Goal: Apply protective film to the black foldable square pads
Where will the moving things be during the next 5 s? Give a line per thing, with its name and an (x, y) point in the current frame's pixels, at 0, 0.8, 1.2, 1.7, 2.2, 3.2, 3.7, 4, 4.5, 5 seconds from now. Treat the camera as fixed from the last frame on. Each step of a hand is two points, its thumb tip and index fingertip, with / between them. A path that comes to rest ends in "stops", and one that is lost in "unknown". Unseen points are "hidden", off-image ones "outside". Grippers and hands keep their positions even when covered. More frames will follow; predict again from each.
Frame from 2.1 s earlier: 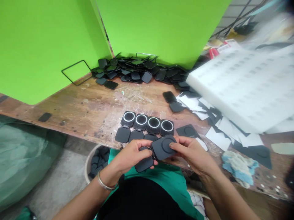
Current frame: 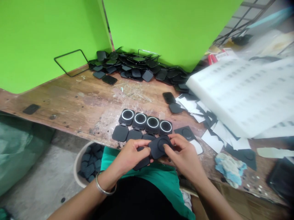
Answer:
black foldable square pad: (150, 155) (151, 160) (152, 163) (107, 122) (101, 117) (103, 119) stops
black protective film with ring: (160, 147) (162, 151) (161, 154) (112, 112) (106, 110) stops
black protective film with ring: (185, 133) (185, 133) (185, 133) (185, 133) (184, 134) (188, 139) (184, 149) (185, 153) (190, 145) (191, 147)
white backing sheet with black border: (197, 147) (197, 147) (197, 147) (197, 147) (191, 147) (198, 156) (192, 176) (189, 176) hidden hidden
left hand: (154, 149)/(159, 145) (156, 153)/(159, 149) (158, 157)/(159, 158) (104, 119)/(104, 114) (118, 119)/(115, 114) (189, 153)/(183, 156) (192, 156)/(189, 162) (191, 159)/(188, 164) (190, 150)/(184, 150) (192, 157)/(186, 157)
right hand: (166, 144)/(168, 152) (165, 147)/(177, 141) (166, 139)/(168, 151) (184, 137)/(188, 136) (187, 141)/(195, 141) (201, 146)/(202, 146) (198, 159)/(191, 158) (194, 158)/(191, 161) (191, 167)/(189, 166) (198, 158)/(193, 156)

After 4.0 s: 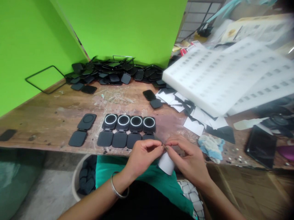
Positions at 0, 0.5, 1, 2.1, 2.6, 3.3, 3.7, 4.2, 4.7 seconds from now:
black protective film with ring: (163, 143) (166, 135) (167, 137) (166, 139) (162, 152) (161, 154) (167, 156) (168, 154) (160, 153)
white backing sheet with black border: (167, 163) hidden hidden (183, 156) (178, 165) (179, 169) (186, 165) (234, 208) hidden
left hand: (166, 147)/(166, 153) (162, 139)/(162, 141) (165, 145)/(164, 146) (168, 146)/(162, 142) (171, 152)/(168, 149) (170, 153)/(164, 153) (175, 161)/(168, 142) (170, 152)/(166, 147) (162, 147)/(160, 147)
right hand: (168, 146)/(166, 149) (169, 155)/(163, 154) (172, 145)/(167, 144) (174, 148)/(172, 145) (172, 143)/(172, 151) (167, 147)/(169, 151) (178, 144)/(178, 150) (210, 178)/(216, 186) unknown

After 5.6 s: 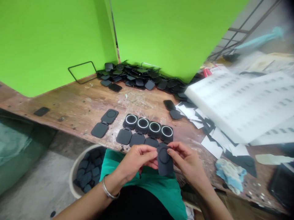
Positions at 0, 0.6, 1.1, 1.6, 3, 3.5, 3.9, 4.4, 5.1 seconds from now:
black protective film with ring: (164, 159) (163, 162) (158, 163) (161, 162) (168, 177) (166, 169) (166, 170) (165, 170) (167, 177)
left hand: (161, 153)/(160, 154) (158, 155)/(157, 157) (165, 157)/(161, 155) (165, 156)/(164, 150) (171, 170)/(176, 169) (168, 163)/(170, 159) (167, 162)/(170, 159) (168, 162)/(170, 160) (170, 170)/(176, 168)
right hand: (167, 149)/(167, 149) (164, 150)/(164, 150) (165, 153)/(163, 152) (171, 156)/(166, 153) (177, 170)/(178, 174) (176, 160)/(172, 162) (174, 163)/(170, 161) (173, 164)/(169, 159) (175, 165)/(176, 171)

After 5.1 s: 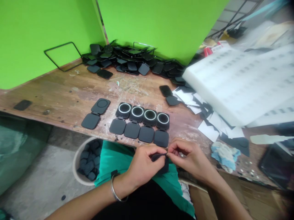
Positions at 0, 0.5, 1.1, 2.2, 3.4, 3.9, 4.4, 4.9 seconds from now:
left hand: (165, 156)/(170, 155) (167, 160)/(173, 159) (166, 155)/(169, 153) (171, 157)/(173, 151) (165, 153)/(168, 153) (168, 159)/(169, 161) (169, 159)/(169, 162) (167, 157)/(169, 160)
right hand: (170, 152)/(171, 157) (171, 154)/(173, 160) (172, 153)/(169, 155) (175, 148)/(173, 153) (169, 151)/(169, 155) (171, 156)/(172, 161) stops

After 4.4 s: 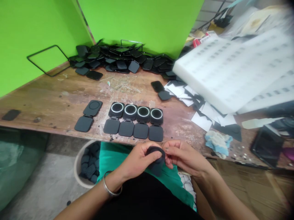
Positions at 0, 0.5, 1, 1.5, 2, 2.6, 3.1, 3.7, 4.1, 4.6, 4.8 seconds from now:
black protective film with ring: (156, 161) (155, 159) (156, 160) (156, 162) (156, 163) (156, 163) (157, 156) (159, 145) (158, 145) stops
left hand: (162, 153)/(163, 156) (160, 151)/(162, 153) (161, 156)/(164, 159) (162, 158)/(164, 161) (161, 157)/(163, 160) (161, 156)/(163, 160) (163, 152)/(151, 142) (162, 144)/(162, 145) (162, 145)/(162, 148) (160, 144)/(159, 149) (159, 145)/(158, 150)
right hand: (163, 149)/(165, 155) (164, 149)/(165, 153) (166, 161)/(166, 159) (167, 164)/(167, 163) (163, 155)/(164, 160) (165, 154)/(165, 158) (164, 158)/(165, 155) (165, 146)/(159, 144) (164, 146)/(157, 144) (163, 148)/(156, 145) (163, 149)/(156, 146)

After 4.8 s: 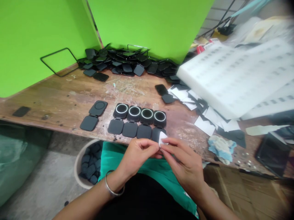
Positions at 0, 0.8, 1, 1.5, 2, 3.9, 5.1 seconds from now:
black protective film with ring: (160, 147) (160, 148) (160, 148) (160, 148) (160, 149) (178, 149) (151, 110)
left hand: (164, 146)/(162, 151) (163, 147)/(162, 152) (162, 147)/(161, 152) (161, 148)/(161, 151) (161, 150)/(159, 154) (161, 151)/(161, 159) (120, 124)/(111, 114)
right hand: (167, 151)/(160, 147) (167, 151)/(159, 148) (167, 151)/(159, 148) (166, 152)/(160, 149) (165, 152)/(158, 151) (204, 191)/(211, 201) (157, 111)/(161, 115)

